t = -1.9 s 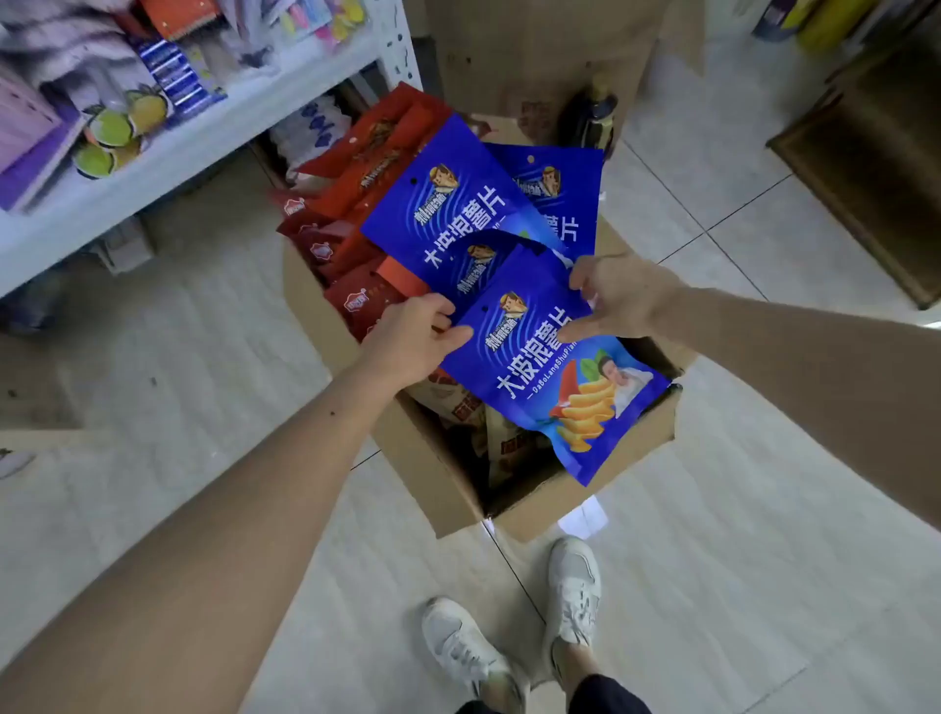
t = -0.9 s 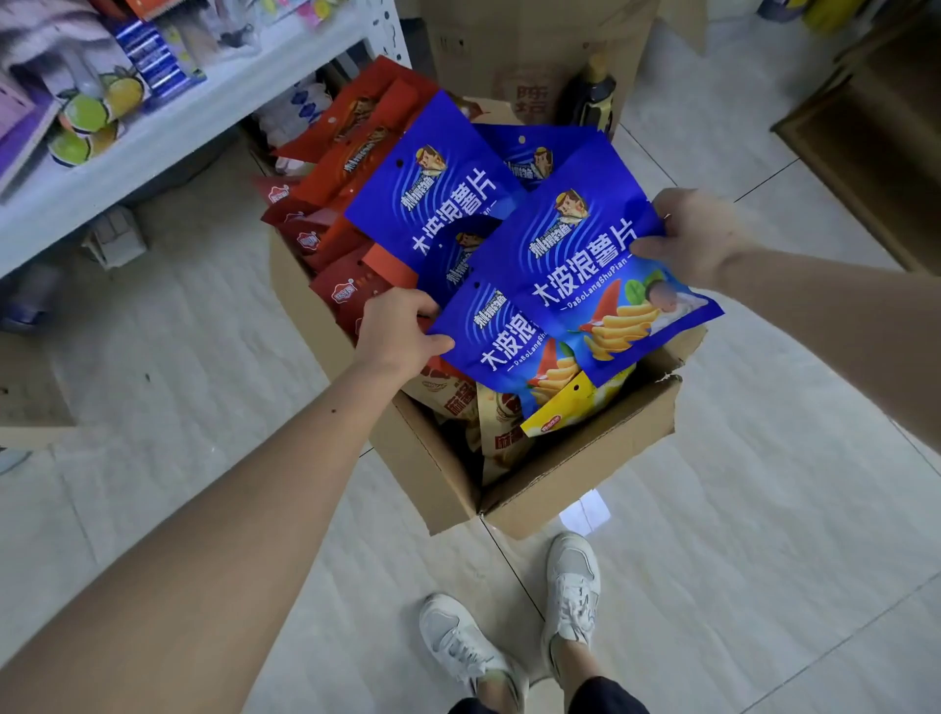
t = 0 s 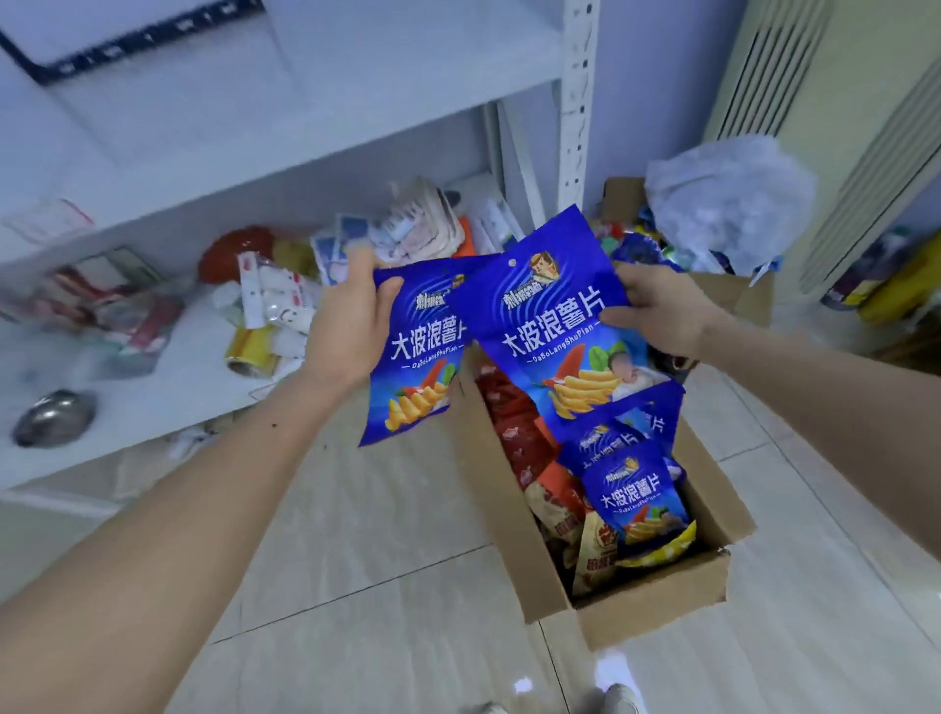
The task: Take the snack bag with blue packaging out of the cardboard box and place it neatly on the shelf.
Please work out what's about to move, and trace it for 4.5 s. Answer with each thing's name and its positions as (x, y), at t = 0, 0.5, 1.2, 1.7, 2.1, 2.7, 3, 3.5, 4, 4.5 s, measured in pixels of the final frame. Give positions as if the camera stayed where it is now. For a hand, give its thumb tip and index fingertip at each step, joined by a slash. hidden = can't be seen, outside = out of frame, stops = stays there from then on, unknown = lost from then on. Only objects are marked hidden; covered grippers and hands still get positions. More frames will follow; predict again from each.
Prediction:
blue potato chip bag: (422, 346) outside outside outside outside outside outside outside outside outside
blue potato chip bag: (562, 324) (245, 263) outside outside outside outside outside outside outside outside
left hand: (395, 273)/(375, 273) outside outside outside outside outside outside outside outside outside
right hand: (598, 314)/(598, 299) (337, 215)/(313, 209) outside outside outside outside outside outside outside outside

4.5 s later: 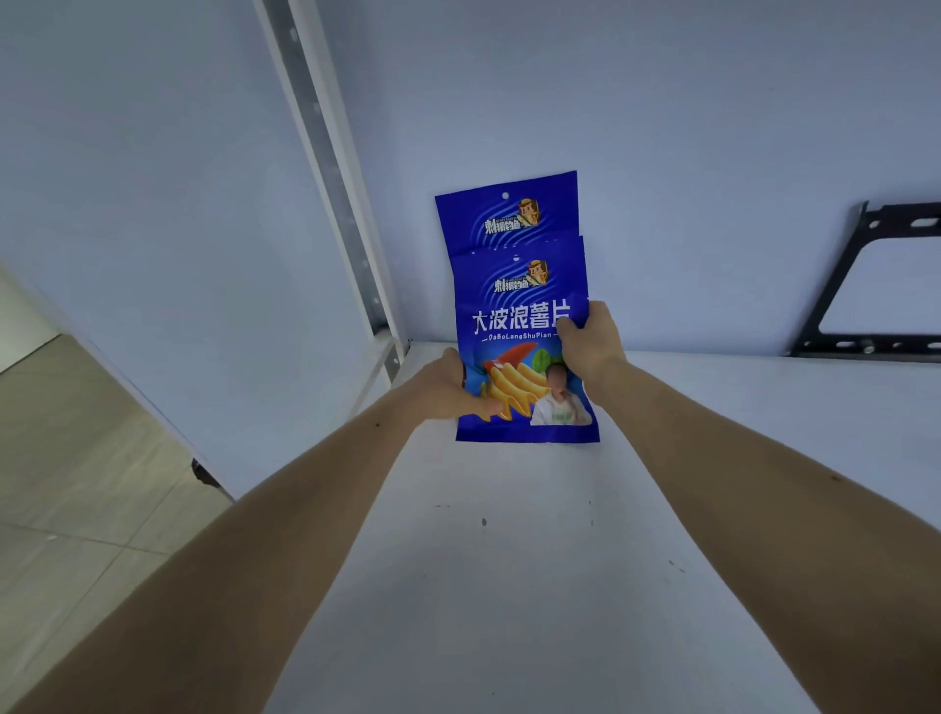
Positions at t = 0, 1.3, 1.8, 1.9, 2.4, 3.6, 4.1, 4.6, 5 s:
left hand: (507, 406)/(493, 369) (545, 363)/(515, 313) outside outside unknown
right hand: (555, 315)/(572, 310) (727, 388)/(712, 362) outside outside unknown

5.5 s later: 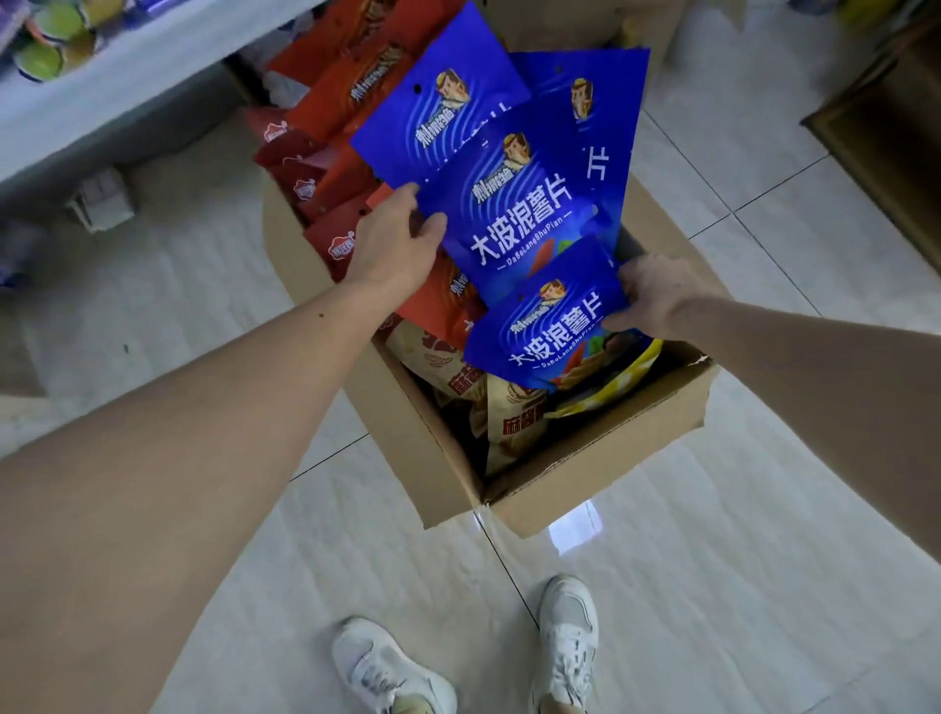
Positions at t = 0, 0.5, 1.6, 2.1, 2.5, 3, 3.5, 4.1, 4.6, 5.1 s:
blue potato chip bag: (515, 206) (424, 45) hidden hidden hidden hidden hidden hidden hidden hidden
blue potato chip bag: (551, 321) (563, 257) hidden hidden hidden hidden hidden hidden hidden hidden
left hand: (443, 212)/(430, 196) outside unknown
right hand: (597, 321)/(611, 285) (622, 242)/(616, 197) unknown

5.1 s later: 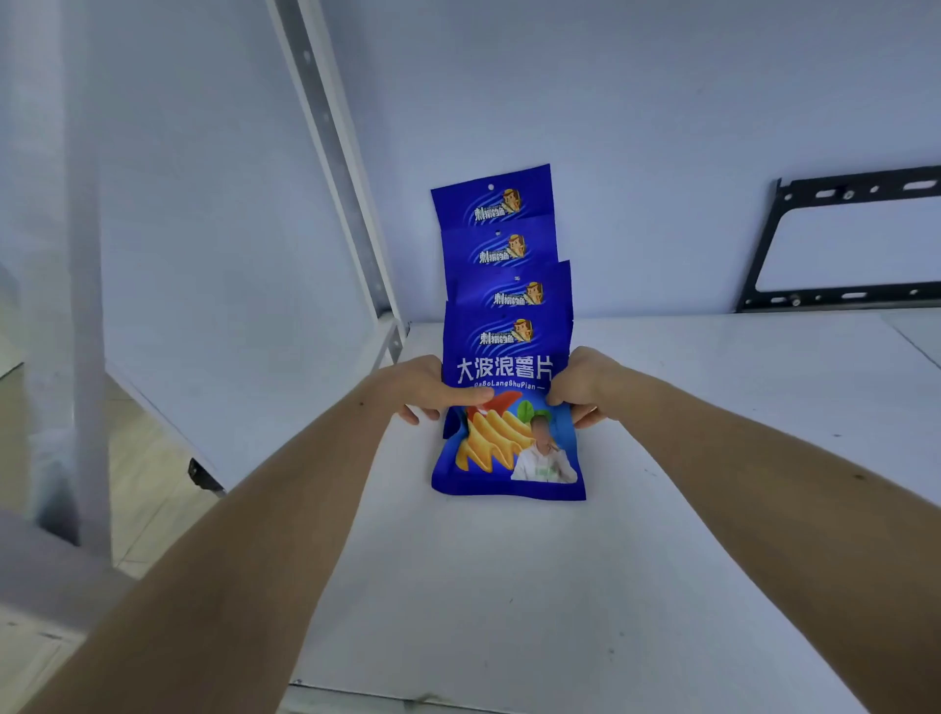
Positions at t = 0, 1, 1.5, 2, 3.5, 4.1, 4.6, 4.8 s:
blue potato chip bag: (509, 400) (517, 390) (517, 381) stops
left hand: (489, 389)/(460, 381) (494, 384)/(461, 372) (501, 351)/(470, 330) (725, 386)/(683, 354) unknown
right hand: (539, 394)/(553, 386) (550, 375)/(571, 370) (621, 376)/(632, 353) (849, 431)/(841, 402) unknown

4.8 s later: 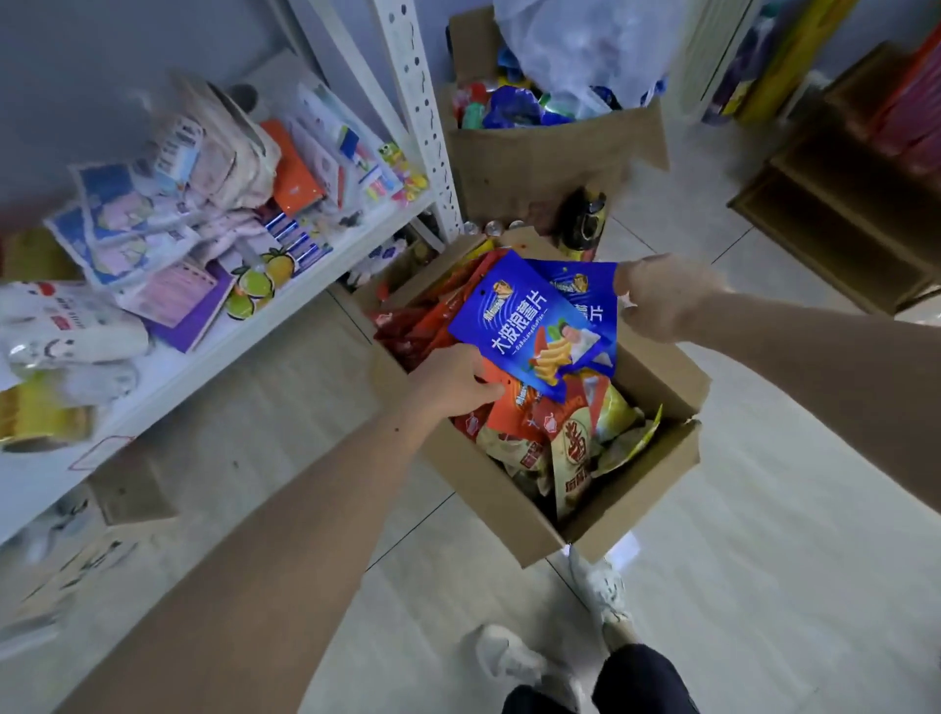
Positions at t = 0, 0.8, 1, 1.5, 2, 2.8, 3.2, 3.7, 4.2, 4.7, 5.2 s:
blue potato chip bag: (523, 325) (523, 325) (532, 324) (541, 324) (503, 346) (313, 299) hidden hidden hidden hidden outside
blue potato chip bag: (587, 299) (587, 299) (593, 297) (594, 289) (576, 305) (488, 28) hidden hidden hidden hidden hidden
left hand: (500, 387)/(477, 380) (529, 364)/(499, 378) (519, 356)/(492, 362) (518, 343)/(511, 356) (478, 363)/(469, 354) (230, 330)/(247, 308) unknown
right hand: (622, 312)/(619, 285) (606, 334)/(623, 302) (599, 332)/(615, 299) (596, 328)/(609, 298) (588, 287)/(595, 284) outside unknown

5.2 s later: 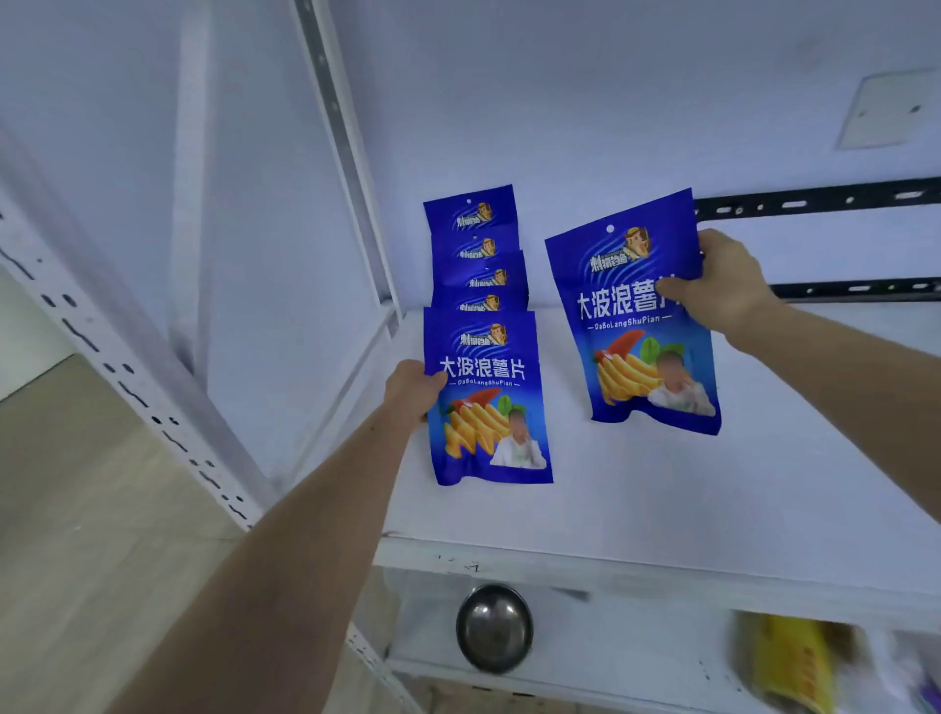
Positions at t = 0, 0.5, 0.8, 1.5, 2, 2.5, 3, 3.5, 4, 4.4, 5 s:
blue potato chip bag: (488, 395) (480, 390) (482, 381) (490, 328) (490, 328) (490, 328) (490, 328) (490, 328) (490, 328) (490, 328) hidden
blue potato chip bag: (637, 312) (594, 308) (590, 309) (556, 330) (476, 423) (475, 426) (475, 415) (478, 408) (478, 408) (478, 408) hidden
left hand: (445, 372)/(439, 379) (449, 367)/(434, 374) (452, 358)/(433, 364) (414, 334)/(404, 358) (456, 368)/(420, 373) (470, 412)/(445, 399) (465, 401)/(435, 391) (486, 369)/(466, 339) (636, 379)/(614, 336) (904, 459)/(860, 407) outside
right hand: (655, 276)/(681, 251) (608, 273)/(637, 250) (604, 273)/(631, 251) (570, 283)/(594, 267) (503, 386)/(523, 379) (499, 391)/(516, 392) (502, 375)/(522, 380) (559, 363)/(578, 360) (713, 404)/(727, 384) outside outside

